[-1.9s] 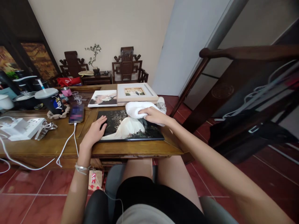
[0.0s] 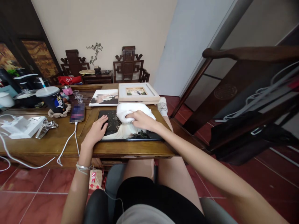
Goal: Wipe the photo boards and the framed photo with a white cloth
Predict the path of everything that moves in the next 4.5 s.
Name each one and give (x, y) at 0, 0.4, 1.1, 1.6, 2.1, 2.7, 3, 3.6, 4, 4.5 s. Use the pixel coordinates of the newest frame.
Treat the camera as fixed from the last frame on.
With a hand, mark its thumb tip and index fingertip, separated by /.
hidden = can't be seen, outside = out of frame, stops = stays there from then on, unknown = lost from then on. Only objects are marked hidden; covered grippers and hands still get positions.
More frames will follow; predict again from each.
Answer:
white cloth: (134, 113) (135, 138) (125, 108) (125, 123) (132, 132) (116, 116) (118, 130) (139, 117) (121, 108) (114, 109)
left hand: (108, 123)/(110, 118) (107, 123)/(110, 118) (107, 123)/(109, 118) (106, 123)/(110, 117) (106, 123)/(108, 118) (100, 114)/(101, 107) (100, 115)/(101, 108) (109, 123)/(110, 117) stops
right hand: (136, 122)/(125, 122) (144, 154)/(126, 152) (124, 114)/(115, 113) (126, 135)/(115, 132) (141, 146)/(124, 146) (115, 127)/(104, 125) (127, 143)/(112, 145) (142, 126)/(130, 126) (118, 114)/(111, 114) (115, 114)/(107, 115)

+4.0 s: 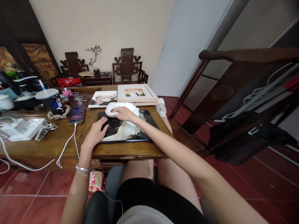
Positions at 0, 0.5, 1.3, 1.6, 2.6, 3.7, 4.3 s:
white cloth: (121, 110) (114, 110) (149, 126) (151, 130) (152, 124) (145, 114) (140, 123)
right hand: (118, 115)/(110, 115) (115, 115)/(107, 116) (162, 140)/(151, 142) (170, 144)/(160, 148) (164, 137)/(154, 140) (148, 124)/(135, 122) (149, 134)/(135, 136)

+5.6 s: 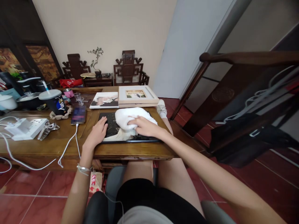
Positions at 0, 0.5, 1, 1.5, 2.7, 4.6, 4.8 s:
white cloth: (134, 118) (131, 113) (131, 133) (121, 110) (144, 119) (115, 111) (123, 111)
right hand: (138, 128)/(125, 127) (132, 122)/(121, 121) (138, 148)/(123, 147) (120, 118)/(111, 116) (147, 128)/(136, 127) (110, 118)/(104, 119) (121, 117)/(112, 116)

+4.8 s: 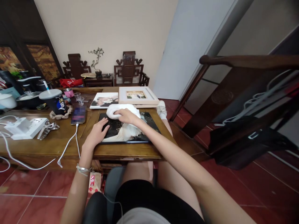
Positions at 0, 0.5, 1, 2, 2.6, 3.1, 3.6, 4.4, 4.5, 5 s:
white cloth: (122, 111) (149, 120) (143, 127) (185, 58) (187, 101) (155, 116) (148, 120) (143, 116) (143, 117) (152, 134)
large dark wedding photo board with white back and gold stand: (130, 127) (130, 127) (130, 127) (146, 89) (132, 111) (129, 125) (128, 126) stops
left hand: (109, 125)/(110, 121) (109, 125)/(110, 121) (108, 125)/(106, 119) (109, 117)/(106, 109) (101, 116)/(104, 118) (103, 122)/(102, 125) (103, 126)/(99, 129) (107, 127)/(107, 121) (106, 126)/(106, 121) (104, 125)/(104, 120)
right hand: (120, 118)/(112, 117) (152, 131)/(139, 128) (153, 139)/(138, 141) (160, 88)/(164, 81) (185, 98)/(190, 96) (161, 126)/(149, 124) (152, 132)/(139, 129) (145, 126)/(133, 122) (145, 127)/(134, 124) (163, 149)/(145, 148)

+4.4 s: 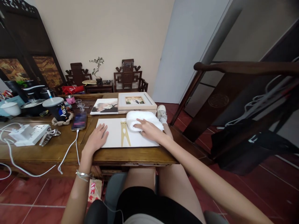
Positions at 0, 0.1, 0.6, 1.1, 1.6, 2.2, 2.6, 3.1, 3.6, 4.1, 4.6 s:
white cloth: (143, 121) (143, 122) (151, 139) (141, 117) (147, 130) (149, 137) (140, 116) (146, 130) (144, 127) (142, 118) (151, 144)
right hand: (144, 131)/(133, 127) (145, 132)/(133, 129) (162, 154)/(145, 153) (142, 124)/(132, 122) (156, 143)/(140, 142) (159, 150)/(142, 149) (142, 124)/(132, 123) (153, 143)/(139, 142) (150, 137)/(138, 137) (145, 127)/(135, 127) (166, 159)/(147, 161)

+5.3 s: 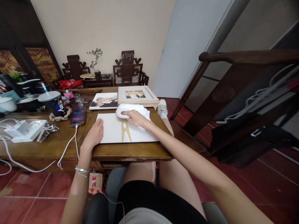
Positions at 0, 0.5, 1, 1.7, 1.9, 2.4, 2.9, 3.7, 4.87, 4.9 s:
white cloth: (132, 112) (135, 130) (133, 125) (127, 119) (129, 130) (125, 122) (121, 114) (125, 126) (120, 132) (121, 131)
right hand: (131, 119)/(121, 117) (141, 145)/(124, 141) (137, 135)/(121, 134) (127, 131)/(117, 130) (131, 144)/(118, 144) (125, 132)/(114, 132) (116, 122)/(109, 120) (126, 137)/(115, 135) (129, 141)/(116, 146) (131, 140)/(117, 144)

